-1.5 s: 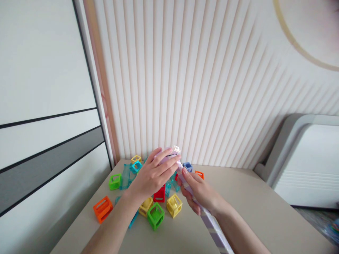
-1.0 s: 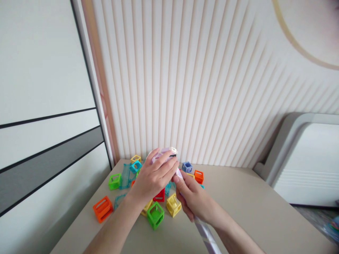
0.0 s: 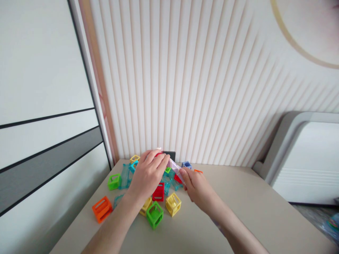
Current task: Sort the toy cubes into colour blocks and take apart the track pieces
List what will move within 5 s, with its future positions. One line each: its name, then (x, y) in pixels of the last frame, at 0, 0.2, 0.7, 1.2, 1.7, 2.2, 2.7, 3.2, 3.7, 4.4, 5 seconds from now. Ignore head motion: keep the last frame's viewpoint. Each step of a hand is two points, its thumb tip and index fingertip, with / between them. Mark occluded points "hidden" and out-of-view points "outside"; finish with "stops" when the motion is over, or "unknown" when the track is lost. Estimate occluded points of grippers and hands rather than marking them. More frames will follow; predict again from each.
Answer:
lilac snake twist puzzle: (175, 168) (183, 170) (179, 168) (174, 162) (168, 180) (163, 185) (175, 170) (171, 176) (170, 179) (173, 171) (176, 166)
left hand: (165, 161)/(170, 157) (165, 162)/(172, 156) (157, 155)/(162, 149) (166, 160)/(166, 156) (173, 181)/(172, 180) (170, 163)/(167, 174) (171, 169)/(167, 170) (172, 179)/(179, 169) (173, 186)/(180, 167) (177, 174)/(176, 161) (175, 171)/(175, 166)
right hand: (179, 169)/(182, 185) (186, 161)/(184, 187) (184, 165)/(177, 179) (178, 166)/(174, 178) (180, 176)/(179, 168) (176, 176)/(178, 165) (180, 170)/(178, 194) (175, 175)/(176, 196) (177, 191)/(175, 173) (177, 168)/(175, 188) (185, 168)/(184, 161)

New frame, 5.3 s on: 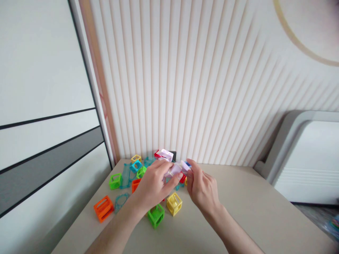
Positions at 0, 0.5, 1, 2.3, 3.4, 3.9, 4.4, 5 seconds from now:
lilac snake twist puzzle: (175, 167) (181, 171) (178, 187) (193, 194) (194, 197) (189, 197) (189, 198) (193, 180)
left hand: (181, 173)/(176, 175) (180, 177)/(182, 168) (176, 196)/(178, 180) (181, 174)/(183, 171) (177, 171)/(181, 168) (174, 166)/(177, 169) (176, 170)/(178, 162) (179, 174)/(180, 170)
right hand: (189, 170)/(185, 161) (187, 164)/(178, 163) (187, 162)/(178, 163) (196, 163)/(192, 163) (187, 176)/(184, 167) (185, 174)/(183, 165) (185, 168)/(183, 166) (205, 152)/(212, 145)

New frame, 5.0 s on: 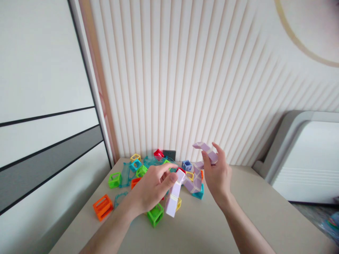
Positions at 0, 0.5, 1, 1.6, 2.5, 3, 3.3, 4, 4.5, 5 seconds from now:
lilac snake twist puzzle: (192, 179) (194, 155) (201, 160) (186, 153) (179, 159) (190, 158) (184, 159) (183, 157) (179, 160) (176, 162)
left hand: (178, 173)/(179, 169) (173, 161)/(177, 157) (181, 175)/(178, 176) (178, 169)/(171, 179) (170, 172)/(168, 173) (164, 166)/(172, 156) (176, 167)/(175, 163) (160, 155)/(158, 151) (150, 151)/(150, 152) (155, 153)/(157, 155)
right hand: (204, 151)/(211, 144) (199, 156)/(201, 141) (200, 152)/(198, 155) (189, 161)/(189, 160) (182, 170)/(178, 164) (185, 161)/(182, 163) (182, 166)/(179, 163) (185, 159)/(185, 164) (186, 161)/(181, 165) (182, 161)/(180, 163)

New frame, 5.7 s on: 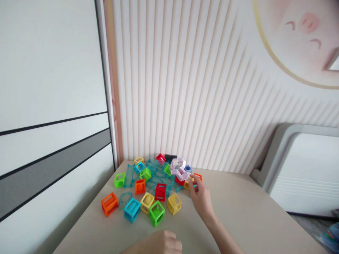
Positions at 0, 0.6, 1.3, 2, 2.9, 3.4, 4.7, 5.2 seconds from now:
yellow toy cube: (174, 203) (174, 203) (174, 203) (176, 201) (174, 201) (172, 206) (171, 207) (170, 211)
left hand: outside (178, 249)/(176, 252) (166, 211)/(169, 198) (162, 209)/(169, 199) (166, 209)/(170, 200) (162, 208)/(170, 201) (162, 205)/(169, 197) (161, 204)/(169, 203)
right hand: (189, 181)/(188, 177) (188, 200)/(184, 206) (176, 205)/(175, 197) (177, 204)/(175, 195) (174, 211)/(177, 192) (174, 220)/(174, 202) (174, 214)/(171, 221) (174, 220)/(173, 226)

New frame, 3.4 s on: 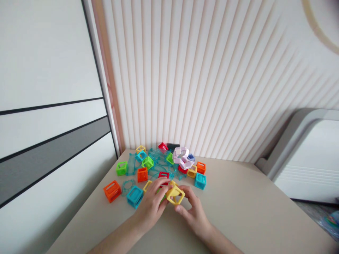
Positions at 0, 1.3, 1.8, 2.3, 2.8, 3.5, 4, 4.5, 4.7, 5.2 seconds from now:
yellow toy cube: (175, 194) (174, 196) (173, 200) (173, 202) (179, 194) (174, 200) (173, 200) (173, 199) stops
yellow toy cube: (141, 150) (141, 150) (141, 150) (141, 150) (141, 149) (142, 149) (142, 146) (142, 143) (142, 141) (144, 140)
left hand: (165, 196)/(173, 189) (165, 193)/(172, 186) (164, 193)/(172, 191) (165, 194)/(173, 192) (146, 146)/(147, 145) (141, 150)/(139, 148) unknown
right hand: (177, 209)/(177, 190) (178, 203)/(174, 208) (177, 208)/(176, 213) (176, 210)/(177, 214) (182, 202)/(181, 208) (181, 207)/(178, 210) (181, 206)/(178, 210) (179, 205)/(178, 209) (179, 204)/(177, 206) (180, 200)/(177, 203)

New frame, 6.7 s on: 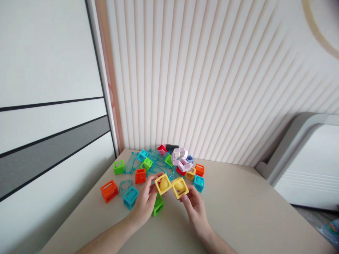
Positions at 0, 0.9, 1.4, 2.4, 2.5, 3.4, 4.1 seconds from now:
yellow toy cube: (180, 188) (171, 199) (173, 196) (171, 204) (170, 204) (171, 206) (170, 200)
yellow toy cube: (163, 184) (164, 185) (166, 181) (174, 187) (173, 187) (173, 191) (171, 188)
left hand: (160, 183)/(162, 176) (160, 184)/(161, 180) (165, 188)/(162, 171) (169, 194)/(170, 180) (169, 194)/(169, 180) (167, 200)/(167, 183) (164, 196)/(165, 182)
right hand: (183, 194)/(179, 192) (175, 207)/(175, 203) (176, 203)/(176, 195) (176, 198)/(173, 188) (176, 198)/(171, 191) (176, 206)/(173, 190) (196, 178)/(196, 170)

